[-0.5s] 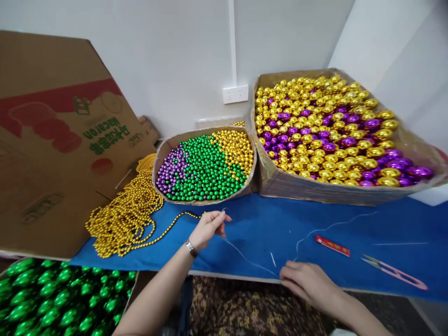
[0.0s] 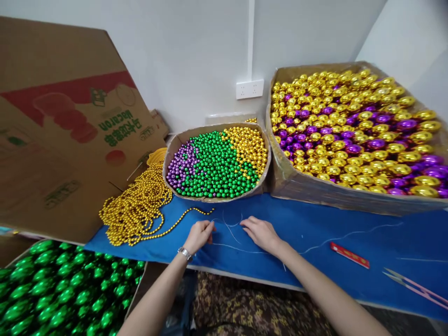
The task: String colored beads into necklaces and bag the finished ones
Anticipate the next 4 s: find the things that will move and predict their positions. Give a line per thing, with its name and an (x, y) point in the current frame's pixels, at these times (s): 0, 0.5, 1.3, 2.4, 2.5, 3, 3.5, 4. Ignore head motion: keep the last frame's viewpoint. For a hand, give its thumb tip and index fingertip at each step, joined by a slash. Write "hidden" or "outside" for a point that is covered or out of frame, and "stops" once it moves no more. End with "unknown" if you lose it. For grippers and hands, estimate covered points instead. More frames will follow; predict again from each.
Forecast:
thin white thread: (255, 252) (253, 249) (242, 247) (275, 245) (272, 248) (299, 247) (268, 249) (305, 246)
left hand: (216, 221)/(216, 232) (211, 220)/(213, 231) (211, 228)/(210, 213) (265, 229)/(265, 232) (262, 232)/(259, 235) (257, 232)/(258, 232) (257, 234)/(256, 239) (257, 233)/(257, 238)
right hand: (246, 227)/(240, 225) (235, 228)/(236, 222) (234, 233)/(233, 231) (269, 232)/(263, 236) (271, 232)/(268, 237) (259, 237)/(250, 230) (266, 235)/(261, 230) (261, 239)/(255, 234)

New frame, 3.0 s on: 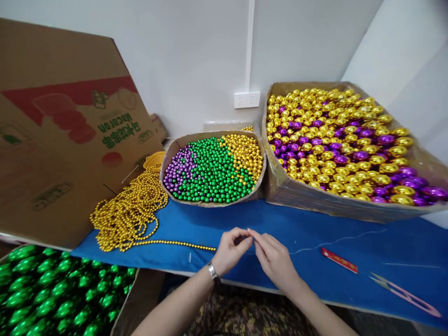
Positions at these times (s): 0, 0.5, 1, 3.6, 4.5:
thin white thread: (293, 252) (263, 254) (297, 251) hidden (334, 250)
left hand: (253, 237)/(254, 237) (252, 238)/(252, 244) (252, 238)/(252, 243) (258, 253)/(259, 226) (184, 240)/(188, 232)
right hand: (255, 242)/(246, 235) (261, 240)/(257, 234) (256, 244)/(250, 239) unknown

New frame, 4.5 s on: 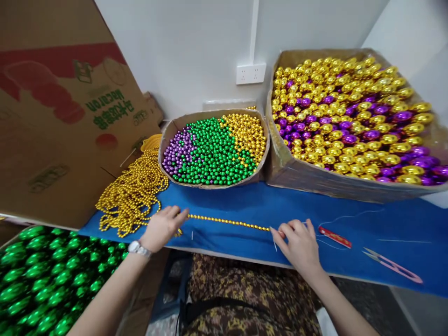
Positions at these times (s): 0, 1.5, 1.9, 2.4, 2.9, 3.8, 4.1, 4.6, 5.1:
pink thread snips: (393, 266) (393, 266) (393, 266) (393, 266) (393, 266) (385, 256) (294, 222) (297, 210) (308, 221)
long gold bead strand: (133, 196) (132, 194) (130, 196) (133, 196) (129, 198) (133, 194) (131, 197) (128, 200) (124, 201)
short gold bead strand: hidden hidden hidden hidden (266, 208) (390, 231) stops
left hand: (185, 220)/(188, 213) (189, 234)/(191, 235) (188, 232)/(191, 235) (203, 214)/(204, 215) (213, 209)/(212, 213) (208, 197)/(207, 198) (208, 196)/(208, 197) (209, 185)/(208, 186) (217, 198)/(222, 188)
right hand: (273, 229)/(281, 238) (277, 244)/(287, 253) (277, 241)/(286, 250) (292, 218)/(296, 225) (245, 216)/(245, 210) (383, 256)/(377, 251) (295, 226)/(292, 215) (294, 214)/(292, 205) (309, 222)/(311, 215)

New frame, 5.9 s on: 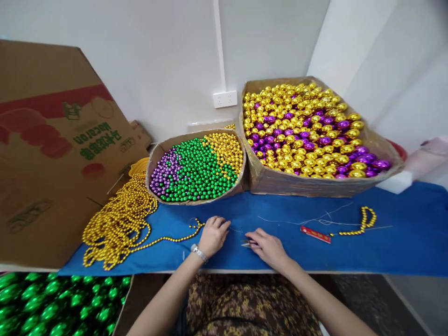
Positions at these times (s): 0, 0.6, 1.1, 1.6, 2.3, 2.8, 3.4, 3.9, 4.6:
pink thread snips: (251, 245) (240, 247) (249, 242) (267, 242) (296, 220) (339, 259) outside (419, 320) (386, 248)
short gold bead strand: (363, 223) (363, 223) (363, 223) (363, 223) (363, 223) (363, 223) (363, 223) (363, 223) (313, 222)
thin white thread: (321, 218) (321, 218) (321, 218) (321, 218) (335, 212) (392, 260) (389, 305) (396, 302) (321, 196)
left hand: (226, 230)/(232, 223) (172, 221)/(186, 221) (140, 180)/(138, 173) (237, 235)/(240, 229) (259, 234)/(263, 233) (366, 257)/(368, 276) (377, 292)/(377, 298) (382, 294)/(383, 301) (302, 190)/(298, 190)
right hand: (255, 242)/(247, 236) (239, 246)/(229, 234) (249, 241)/(241, 234) (264, 239)/(257, 232) (291, 219)/(291, 214) unknown

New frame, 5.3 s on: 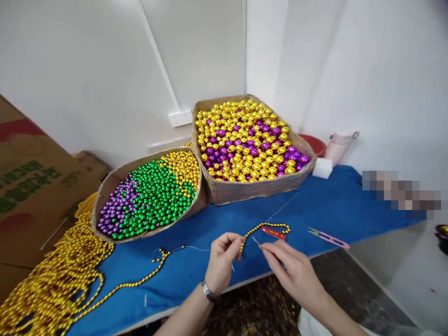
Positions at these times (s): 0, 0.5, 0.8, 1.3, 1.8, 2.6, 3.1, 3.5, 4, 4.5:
short gold bead strand: (262, 226) (264, 225) (264, 224) (264, 224) (264, 224) (266, 224) (267, 209) (255, 220) stops
long beading needle: (260, 245) (255, 246) (255, 246) (255, 246) (255, 247) (267, 282) (299, 144) (292, 79) (227, 198) (201, 213)
thin white thread: (244, 237) (246, 238) (246, 238) (246, 238) (247, 238) (243, 239) (243, 161) (217, 199) (203, 265) (203, 249)
left hand: (241, 237)/(243, 241) (242, 241)/(244, 244) (243, 241)/(245, 244) (243, 242)/(245, 244) (243, 242)/(245, 245) (243, 231)/(241, 237) (245, 128)/(248, 134) (218, 207)/(222, 211) (190, 214)/(195, 214) (176, 199)/(180, 198)
right hand: (267, 254)/(258, 248) (261, 255)/(254, 249) (260, 254)/(254, 250) (261, 254)/(254, 250) (260, 254)/(253, 251) (251, 249)/(243, 244) (276, 150)/(266, 141) (264, 110)/(261, 117) (230, 204)/(227, 201) (216, 230)/(209, 225)

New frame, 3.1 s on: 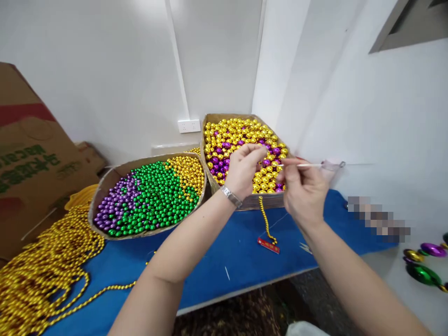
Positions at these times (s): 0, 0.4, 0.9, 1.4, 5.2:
short gold bead strand: (266, 220) (253, 230) stops
long beading needle: (308, 165) (306, 117) (237, 204) (209, 217) hidden
thin white thread: (266, 173) (236, 201) (225, 260) (222, 251) hidden
left hand: (264, 146)/(266, 152) (223, 212)/(226, 216) (195, 217)/(199, 217) (183, 200)/(185, 200) (229, 160)/(233, 151)
right hand: (289, 167)/(281, 159) (282, 135)/(277, 140) (239, 210)/(234, 207) (221, 234)/(214, 229) unknown

